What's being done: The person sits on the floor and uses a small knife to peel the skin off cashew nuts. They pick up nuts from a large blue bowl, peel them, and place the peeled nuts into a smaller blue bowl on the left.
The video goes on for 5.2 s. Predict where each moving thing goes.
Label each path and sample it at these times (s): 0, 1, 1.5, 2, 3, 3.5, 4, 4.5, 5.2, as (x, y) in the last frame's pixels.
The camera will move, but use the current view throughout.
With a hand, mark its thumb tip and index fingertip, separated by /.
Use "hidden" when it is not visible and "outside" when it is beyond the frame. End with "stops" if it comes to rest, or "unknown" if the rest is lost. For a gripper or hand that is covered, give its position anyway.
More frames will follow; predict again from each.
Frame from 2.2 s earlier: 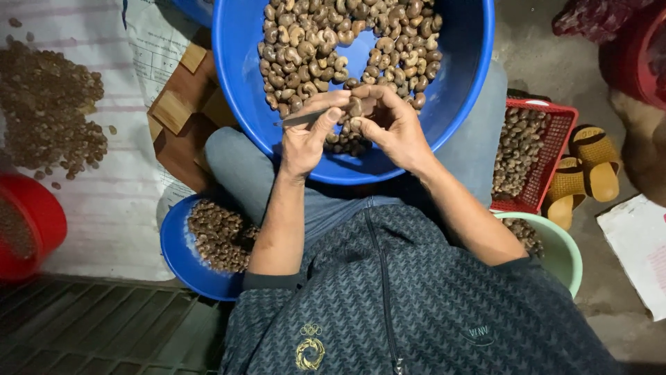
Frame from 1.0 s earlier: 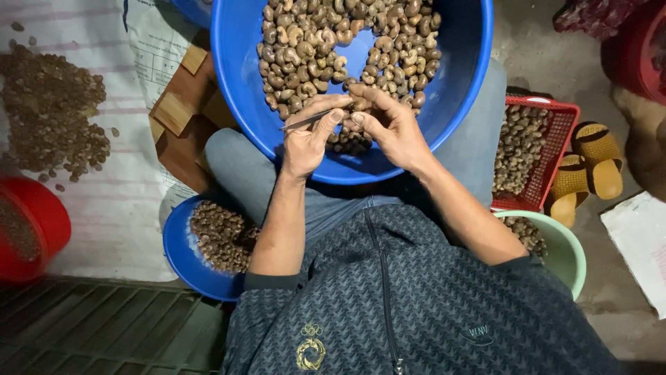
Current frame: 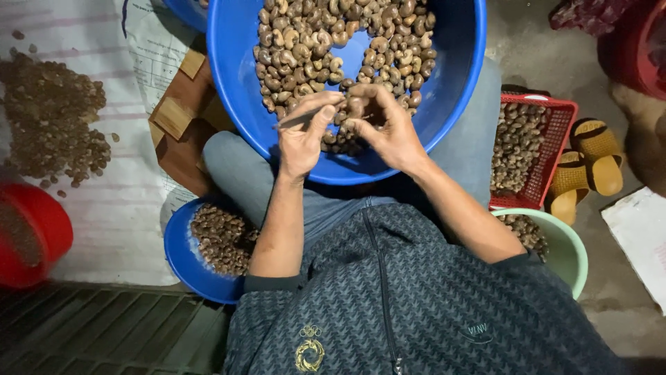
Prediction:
small knife: (304, 117) (288, 107) (262, 106) (254, 103) (310, 115) (308, 122) stops
left hand: (333, 107)/(340, 99) (309, 100)/(313, 89) (263, 97)/(274, 75) (256, 97)/(271, 74) (324, 107)/(340, 97) (332, 111)/(344, 104) (325, 108)/(338, 102) (324, 108)/(337, 100) (329, 116)/(339, 103)
right hand: (348, 120)/(353, 88) (519, 221)/(544, 214) (392, 80)/(378, 62) (333, 77)/(326, 68) (355, 109)/(349, 83) (354, 112)/(352, 83) (349, 120)/(347, 95) (351, 119)/(348, 94) (362, 109)/(349, 87)

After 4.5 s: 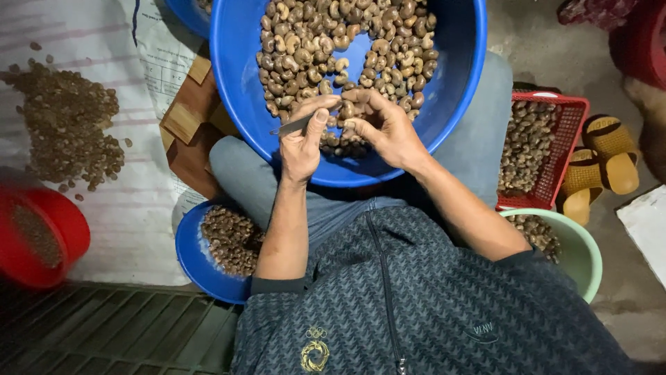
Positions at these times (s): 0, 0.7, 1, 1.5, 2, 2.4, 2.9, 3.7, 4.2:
left hand: (321, 111)/(335, 103) (326, 118)/(337, 106) (323, 114)/(334, 102) (336, 119)/(346, 109) (331, 116)/(342, 106) (330, 114)/(341, 104) (337, 116)/(346, 109) stops
right hand: (350, 121)/(346, 96) (361, 111)/(347, 89) (360, 114)/(345, 91) (357, 116)/(352, 92) (357, 118)/(353, 93) (356, 110)/(350, 93) (354, 114)/(356, 100) (354, 117)/(359, 101) (352, 119)/(361, 104)

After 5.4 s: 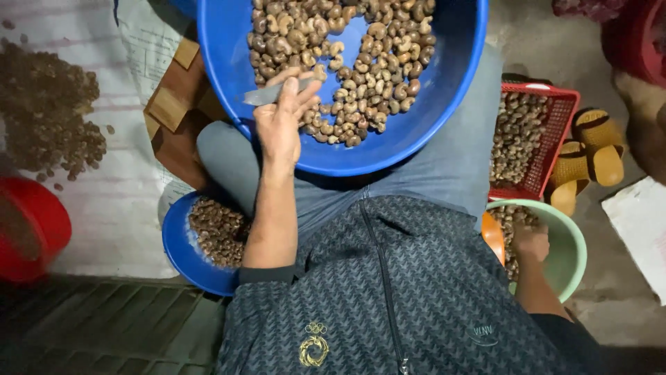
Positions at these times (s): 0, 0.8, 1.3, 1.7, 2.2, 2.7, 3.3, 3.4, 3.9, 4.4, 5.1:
small knife: (277, 92) (213, 80) (222, 81) (242, 86) (278, 108) (282, 107) (278, 107) (281, 111) (279, 112) (278, 109) (281, 106)
handful of cashew nuts: hidden hidden hidden (325, 84) (335, 99) (333, 99) (334, 98) (337, 93) (339, 92) (336, 94) (333, 96)
left hand: (293, 85)/(294, 68) (226, 68)/(236, 48) (239, 70)/(248, 53) (263, 80)/(270, 64) (307, 100)/(318, 89) (307, 98)/(316, 90) (305, 100)/(316, 91) (307, 102)/(320, 92) (308, 106)/(318, 92) (309, 102)/(315, 92) (307, 97)/(316, 87)
right hand: (519, 219)/(536, 224) (318, 91)/(314, 76) (325, 76)/(326, 63) (322, 90)/(317, 69) (339, 110)/(336, 81) (334, 114)/(331, 82) (340, 108)/(333, 80) (344, 106)/(337, 76) (348, 98)/(336, 69) (345, 103)/(335, 75) (339, 109)/(335, 78)

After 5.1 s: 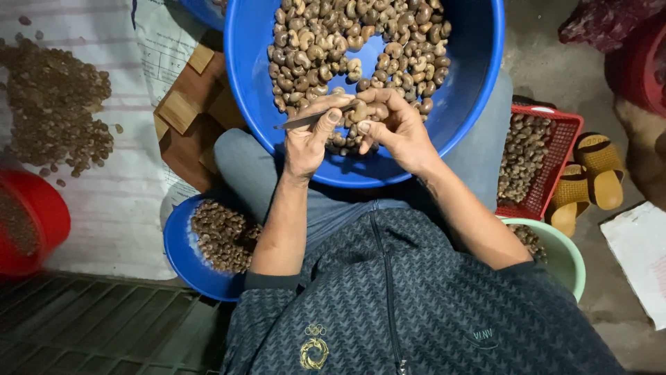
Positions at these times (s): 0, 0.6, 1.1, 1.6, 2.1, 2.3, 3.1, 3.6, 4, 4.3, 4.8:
small knife: (312, 118) (314, 118) (323, 120) (319, 119) (314, 119) (314, 120) (324, 125) (306, 115) (304, 106) (296, 105) (251, 109)
handful of cashew nuts: (360, 110) (360, 110) (369, 109) (366, 109) (361, 110) (361, 113) (364, 113) (394, 107) (556, 150) hidden hidden
left hand: (338, 111)/(347, 102) (341, 113)/(352, 104) (347, 118)/(356, 109) (345, 116)/(355, 106) (342, 111)/(350, 101) (344, 114)/(351, 105) (354, 120)/(359, 108) (333, 111)/(336, 95) (324, 98)/(328, 86) (312, 98)/(318, 89) (268, 97)/(270, 79)
right hand: (365, 123)/(363, 93) (364, 123)/(370, 96) (369, 114)/(376, 95) (364, 116)/(367, 98) (365, 118)/(367, 106) (365, 115)/(366, 101) (362, 119)/(366, 100) (388, 106)/(394, 94) (547, 148)/(553, 148) (522, 231)/(531, 232) (458, 99)/(460, 76)

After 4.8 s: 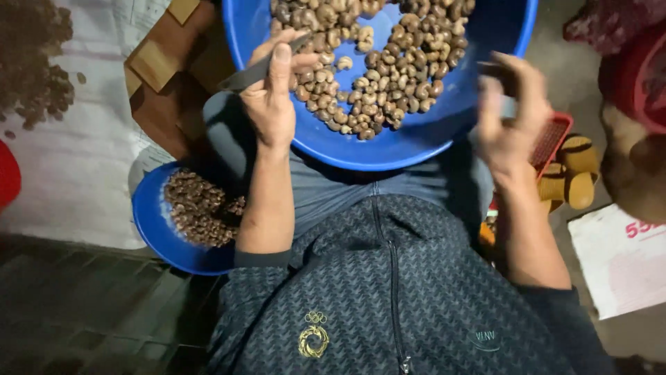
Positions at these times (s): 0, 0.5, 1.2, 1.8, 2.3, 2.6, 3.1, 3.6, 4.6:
small knife: (262, 67) (254, 64) (329, 89) (328, 93) stops
left hand: (283, 54)/(287, 32) (272, 51)/(279, 35) (356, 82)/(369, 71) (356, 91)/(366, 80) (360, 95)/(370, 86) (362, 95)/(371, 86) (358, 91)/(368, 82) (364, 96)/(374, 88) (359, 94)/(368, 84)
right hand: (488, 79)/(499, 52) (336, 100)/(324, 88) (386, 84)/(383, 74) (376, 94)/(368, 64) (376, 97)/(373, 74) (376, 102)/(373, 84) (375, 98)/(368, 75) (373, 100)/(376, 82) (371, 101)/(375, 80)

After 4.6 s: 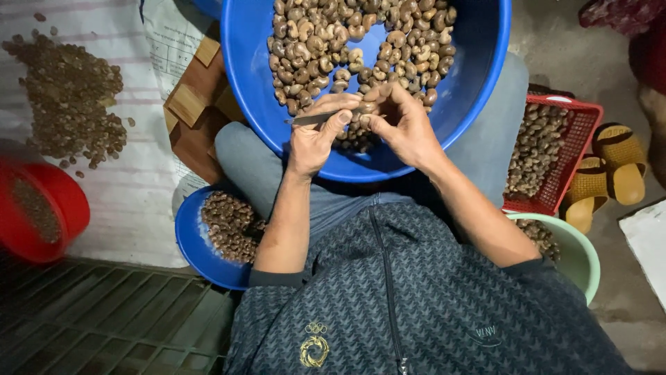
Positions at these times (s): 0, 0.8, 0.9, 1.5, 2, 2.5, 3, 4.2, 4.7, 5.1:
small knife: (321, 117) (323, 118) (323, 119) (327, 122) (324, 122) (309, 96) (286, 89) (234, 88) (274, 94) (292, 113)
handful of cashew nuts: (368, 108) (368, 107) (368, 108) (372, 107) (369, 109) (571, 123) hidden hidden hidden hidden
handful of cashew nuts: hidden hidden hidden hidden hidden hidden hidden hidden (338, 78) (352, 86)
left hand: (347, 112)/(356, 102) (350, 112)/(356, 101) (351, 112)/(358, 102) (356, 117)/(362, 105) (355, 114)/(361, 104) (330, 89)/(334, 79) (305, 80)/(309, 77) (244, 75)/(250, 57) (290, 84)/(304, 69) (314, 98)/(324, 87)
right hand: (365, 116)/(368, 96) (363, 118)/(368, 96) (366, 117)/(368, 97) (363, 120)/(369, 98) (365, 123)/(372, 103) (552, 121)/(573, 111) (507, 219)/(523, 218) (323, 105)/(307, 91) (344, 84)/(339, 73) (362, 91)/(357, 81)

